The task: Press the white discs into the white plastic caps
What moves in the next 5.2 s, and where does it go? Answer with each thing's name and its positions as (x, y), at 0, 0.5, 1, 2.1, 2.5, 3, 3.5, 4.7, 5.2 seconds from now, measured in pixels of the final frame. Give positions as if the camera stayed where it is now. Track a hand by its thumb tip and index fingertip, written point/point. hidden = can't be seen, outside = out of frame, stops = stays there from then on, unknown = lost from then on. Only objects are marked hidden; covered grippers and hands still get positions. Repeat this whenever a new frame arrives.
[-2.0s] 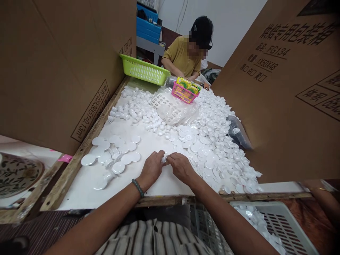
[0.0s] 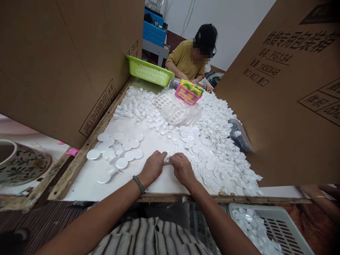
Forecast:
white disc with plastic cap: (167, 159) (166, 160) (164, 166) (164, 168) (165, 166) (165, 168) (163, 167) (142, 150) hidden
left hand: (165, 161)/(167, 157) (165, 163)/(169, 156) (167, 162)/(162, 161) (168, 165)/(160, 161) (169, 164)/(161, 162) (168, 166)/(160, 161) (167, 163)/(159, 162) (167, 156)/(168, 151) (163, 151)/(165, 145)
right hand: (173, 161)/(169, 164) (171, 159)/(168, 163) (166, 169)/(164, 160) (166, 168)/(165, 164) (167, 169)/(165, 161) (163, 170)/(162, 163) (162, 170)/(165, 163) (169, 136)/(167, 139) (170, 149)/(168, 153)

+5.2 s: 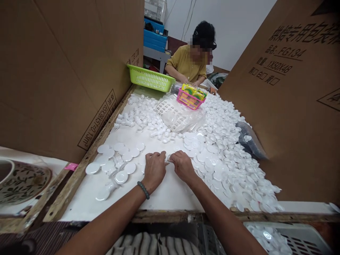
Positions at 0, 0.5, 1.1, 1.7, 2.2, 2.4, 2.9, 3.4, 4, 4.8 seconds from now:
white disc with plastic cap: (168, 160) (167, 163) (167, 171) (166, 172) (167, 171) (166, 172) (166, 171) hidden hidden hidden
white disc with plastic cap: hidden hidden hidden hidden hidden hidden hidden (162, 169) (164, 160) (164, 166)
left hand: (165, 162)/(167, 155) (168, 165)/(166, 160) (169, 170)/(161, 166) (168, 170)/(161, 165) (168, 170)/(161, 166) (166, 168)/(161, 166) (165, 167)/(161, 170) (162, 168)/(160, 166) (156, 167)/(161, 163) (161, 171)/(162, 163)
right hand: (173, 159)/(170, 163) (172, 161)/(170, 160) (168, 174)/(168, 171) (165, 175)/(163, 167) (162, 175)/(168, 169) (162, 175)/(167, 169) (165, 172)/(165, 168) (172, 157)/(171, 154) (169, 153)/(167, 152) (170, 165)/(166, 169)

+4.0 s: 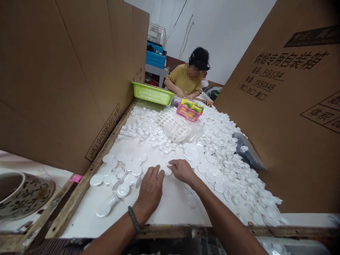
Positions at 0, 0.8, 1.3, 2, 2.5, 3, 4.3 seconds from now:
white disc with plastic cap: (167, 171) (167, 177) (171, 175) (167, 175) (165, 177) (170, 183) (172, 184)
left hand: (160, 178)/(164, 175) (164, 182)/(165, 174) (169, 177)/(170, 177) (166, 181)/(166, 170) (163, 180)/(165, 170) (169, 180)/(166, 178) (172, 182)/(166, 181)
right hand: (171, 164)/(169, 163) (172, 177)/(169, 181) (182, 177)/(177, 177) (174, 174)/(171, 179) (171, 181)/(166, 184) (175, 177)/(170, 176) (169, 188)/(171, 180)

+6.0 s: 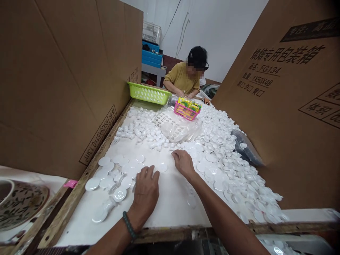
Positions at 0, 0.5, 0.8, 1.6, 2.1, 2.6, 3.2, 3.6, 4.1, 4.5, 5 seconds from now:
white disc with plastic cap: (162, 167) (166, 173) (165, 173) (165, 175) (168, 178) (171, 184) (171, 185) (172, 189) (171, 189) (165, 187) (142, 179)
left hand: (154, 179)/(159, 176) (170, 181)/(171, 175) (166, 178)/(166, 170) (164, 179)/(165, 170) (168, 180)/(167, 173) (170, 177)/(165, 177) (170, 180)/(165, 178) (171, 185)/(165, 180) (170, 182)/(165, 183) (161, 179)/(160, 181) (171, 188)/(170, 177)
right hand: (173, 155)/(171, 154) (174, 157)/(173, 161) (173, 166)/(172, 167) (170, 174)/(167, 178) (171, 173)/(170, 179) (172, 186)/(170, 182) (168, 189)/(171, 183) (169, 189)/(169, 185) (167, 190)/(168, 186) (175, 180)/(173, 175) (179, 169)/(177, 173)

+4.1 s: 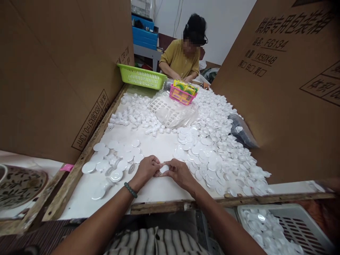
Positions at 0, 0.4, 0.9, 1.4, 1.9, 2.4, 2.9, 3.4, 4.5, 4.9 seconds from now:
white disc with plastic cap: (164, 169) (159, 167) (134, 159) (134, 159) (134, 159) (134, 159) (134, 159) hidden hidden hidden
white disc with plastic cap: hidden hidden hidden hidden (160, 155) (159, 156) (161, 159) (164, 164) (166, 167) (165, 167)
left hand: (165, 163)/(160, 164) (156, 161)/(155, 162) (166, 169)/(165, 159) (159, 162)/(155, 146) (158, 162)/(156, 148) (158, 162)/(157, 149) (161, 162)/(160, 154) (164, 159)/(161, 160) (166, 163)/(161, 161) (166, 162)/(161, 163)
right hand: (163, 170)/(163, 167) (170, 161)/(169, 157) (174, 152)/(172, 156) (154, 130)/(157, 135) (166, 152)/(166, 156) (165, 155)/(165, 161) (165, 155)/(164, 160) (165, 167)/(164, 163) (164, 170)/(165, 165) (164, 170)/(165, 167)

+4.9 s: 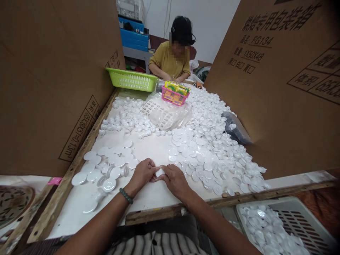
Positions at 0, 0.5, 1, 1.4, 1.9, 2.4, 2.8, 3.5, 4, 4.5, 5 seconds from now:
white plastic disc: hidden hidden hidden hidden hidden (158, 165) (161, 165) (155, 163) (152, 164) (153, 159) (163, 180)
small white plastic cap: hidden hidden hidden (151, 138) (158, 149) (158, 149) (158, 148) (156, 152) (150, 158) (153, 157) (163, 180)
left hand: (160, 167)/(156, 168) (158, 176)/(158, 165) (150, 172)/(149, 162) (148, 171)/(148, 162) (158, 167)/(157, 164) (142, 166)/(143, 167) (157, 166)/(156, 166) (149, 163)/(149, 154) (148, 162)/(147, 151) (153, 160)/(152, 157) (163, 174)/(159, 174)
right hand: (159, 175)/(160, 171) (169, 162)/(168, 154) (141, 137)/(138, 135) (159, 139)/(156, 135) (168, 152)/(164, 152) (161, 155)/(158, 156) (157, 148)/(155, 146) (156, 150)/(157, 154) (156, 157)/(155, 162) (158, 157)/(157, 163) (166, 183)/(163, 176)

